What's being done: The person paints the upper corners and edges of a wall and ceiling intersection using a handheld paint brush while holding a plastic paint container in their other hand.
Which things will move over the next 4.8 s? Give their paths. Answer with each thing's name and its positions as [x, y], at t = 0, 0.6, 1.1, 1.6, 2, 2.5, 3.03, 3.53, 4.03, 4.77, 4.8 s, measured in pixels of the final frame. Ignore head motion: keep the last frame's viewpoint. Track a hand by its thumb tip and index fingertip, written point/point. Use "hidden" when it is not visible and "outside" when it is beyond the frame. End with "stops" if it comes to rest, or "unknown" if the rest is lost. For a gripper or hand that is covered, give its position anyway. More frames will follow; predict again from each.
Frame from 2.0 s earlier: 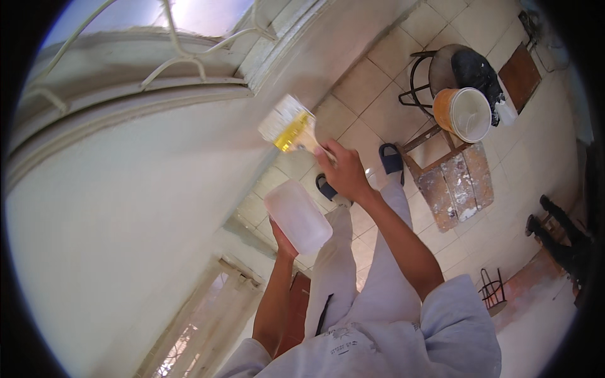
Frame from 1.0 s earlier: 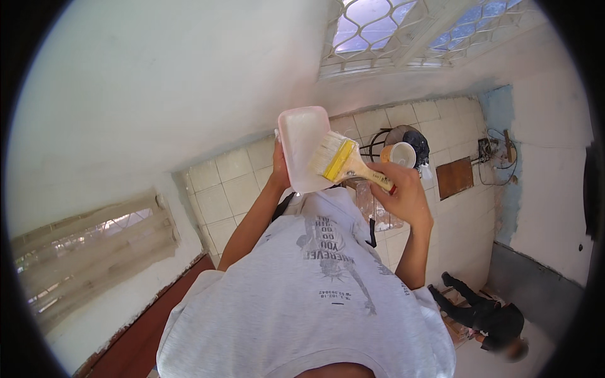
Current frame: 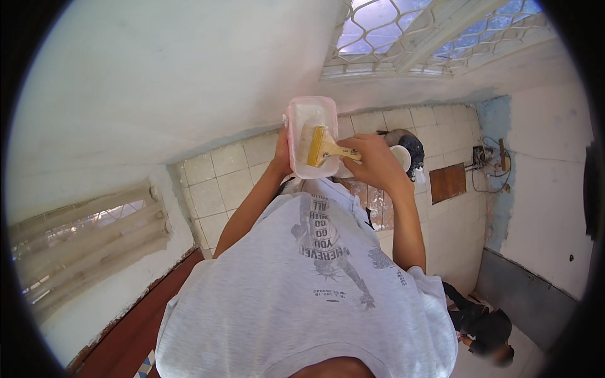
wide paint brush with yellow band: [321, 146] [363, 162] [341, 132] [324, 109] [317, 102] [316, 105] [321, 116] [321, 141] [329, 145] [339, 155] [339, 156]
pink plastic paint container: [313, 137] [319, 142] [280, 188] [275, 193] [274, 200] [271, 197] [281, 180] [305, 148] [314, 151] [322, 155] [322, 155]
left hand: [285, 120]/[315, 117] [295, 130]/[318, 122] [255, 182]/[271, 175] [254, 185]/[266, 179] [255, 190]/[269, 187] [254, 188]/[267, 185] [262, 166]/[275, 166] [287, 134]/[303, 135] [299, 136]/[313, 140] [304, 142]/[319, 144] [304, 143]/[319, 144]
right hand: [346, 158]/[344, 144] [389, 177]/[373, 179] [346, 144]/[341, 148] [325, 115]/[322, 120] [322, 115]/[320, 118] [320, 113]/[318, 118] [325, 125]/[325, 128] [331, 148]/[331, 147] [337, 151]/[338, 152] [354, 161]/[353, 158] [354, 163]/[353, 161]

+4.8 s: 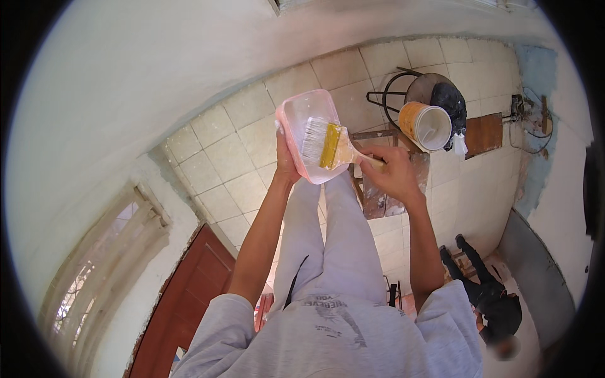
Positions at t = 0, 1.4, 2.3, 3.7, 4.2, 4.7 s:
wide paint brush with yellow band: [336, 147] [308, 45] [314, 48] [303, 45] [300, 49] [301, 59]
pink plastic paint container: [312, 136] [288, 143] [287, 151] [277, 150] [267, 159] [270, 159]
left hand: [277, 123]/[307, 114] [260, 144]/[280, 129] [260, 151]/[280, 136] [250, 147]/[272, 135] [240, 155]/[262, 143] [244, 156]/[266, 144]
right hand: [363, 162]/[362, 154] [313, 59]/[317, 64] [317, 60]/[321, 67] [306, 60]/[310, 64] [304, 66]/[308, 71] [304, 69]/[311, 74]

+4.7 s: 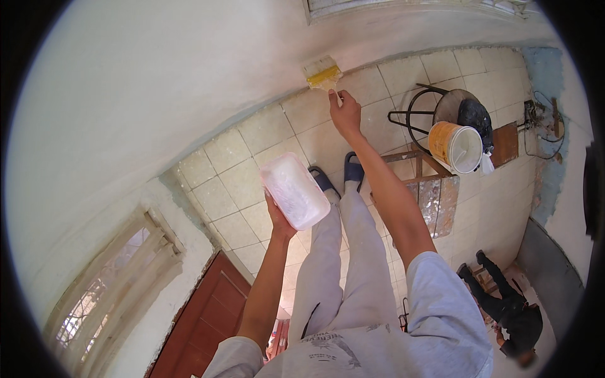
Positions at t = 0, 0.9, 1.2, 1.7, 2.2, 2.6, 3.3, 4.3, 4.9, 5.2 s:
wide paint brush with yellow band: [324, 77] [325, 74] [321, 66] [345, 62] [347, 66] [342, 57] [337, 59] [336, 79] [326, 77] [336, 96]
pink plastic paint container: [295, 191] [295, 190] [298, 188] [299, 190] [305, 186] [309, 183] [317, 177] [308, 183] stops
left hand: [266, 188]/[289, 174] [265, 186]/[288, 172] [268, 184]/[291, 171] [269, 187]/[292, 174] [274, 182]/[298, 168] [279, 182]/[301, 168] [287, 174]/[310, 160] [278, 181]/[300, 167] stops
right hand: [329, 89]/[336, 94] [329, 90]/[334, 96] [327, 81]/[332, 87] [351, 80]/[355, 86] [353, 79]/[358, 86] [347, 72]/[351, 79] [343, 75]/[346, 82] [342, 89]/[349, 93] [339, 94]/[345, 96] [342, 113]/[347, 114]

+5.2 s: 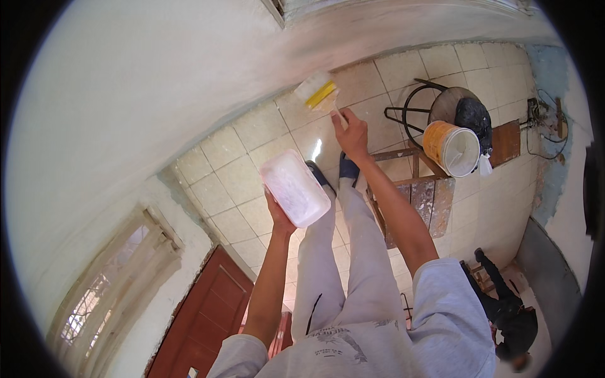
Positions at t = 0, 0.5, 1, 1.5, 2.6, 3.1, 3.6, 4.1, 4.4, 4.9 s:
wide paint brush with yellow band: [323, 96] [315, 71] [326, 96] [346, 160] [342, 288] [344, 269] [389, 276] [415, 275] [413, 273] [444, 268]
pink plastic paint container: [295, 188] [296, 190] [296, 189] [286, 189] [242, 237] [298, 271] [305, 273] [315, 268] [311, 269] [318, 274]
left hand: [264, 186]/[286, 171] [266, 187]/[287, 173] [264, 187]/[286, 172] [249, 181]/[276, 163] [196, 241]/[228, 205] [224, 259]/[289, 219] [221, 262]/[300, 219] [227, 261]/[308, 216] [223, 261]/[304, 218] [236, 266]/[314, 227]
right hand: [329, 114]/[336, 115] [325, 89]/[331, 92] [335, 114]/[340, 118] [374, 179]/[380, 177] [371, 325]/[378, 302] [373, 312]/[387, 287] [418, 318]/[433, 289] [432, 319]/[447, 285] [423, 318]/[438, 286] [442, 316]/[456, 280]

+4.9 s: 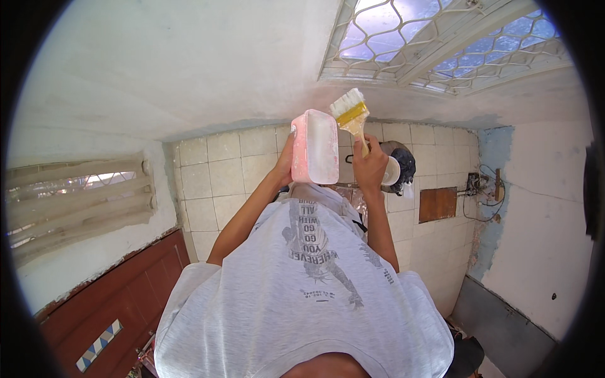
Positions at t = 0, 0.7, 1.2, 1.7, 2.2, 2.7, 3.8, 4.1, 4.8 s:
wide paint brush with yellow band: [354, 117] [352, 116] [353, 128] [325, 145] [320, 113] [321, 111] [321, 112] [321, 110] [318, 117]
pink plastic paint container: [316, 146] [317, 148] [296, 139] [280, 185] [269, 194] [259, 187] [269, 191] [269, 190] [260, 189]
left hand: [295, 127]/[319, 130] [296, 126]/[320, 130] [271, 125]/[296, 120] [260, 174]/[276, 172] [253, 182]/[267, 182] [245, 174]/[258, 175] [254, 177]/[266, 182] [255, 176]/[266, 180] [247, 175]/[259, 179]
right hand: [358, 138]/[362, 137] [359, 136]/[363, 134] [362, 146]/[355, 152] [328, 154]/[325, 159] [321, 120]/[319, 125] [323, 120]/[320, 125] [322, 121]/[321, 126] [322, 120]/[320, 125] [318, 124]/[318, 130]

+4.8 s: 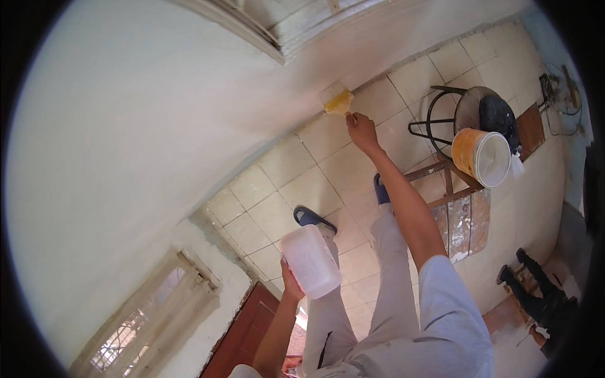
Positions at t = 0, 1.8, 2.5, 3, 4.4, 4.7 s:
wide paint brush with yellow band: [339, 103] hidden outside outside hidden hidden
pink plastic paint container: [310, 261] [178, 334] [228, 372] [243, 370] [413, 352] [415, 352]
left hand: [282, 255]/[303, 245] [142, 323]/[148, 298] [157, 355]/[182, 327] [164, 357]/[208, 325] [309, 377]/[409, 302] [322, 374]/[405, 313]

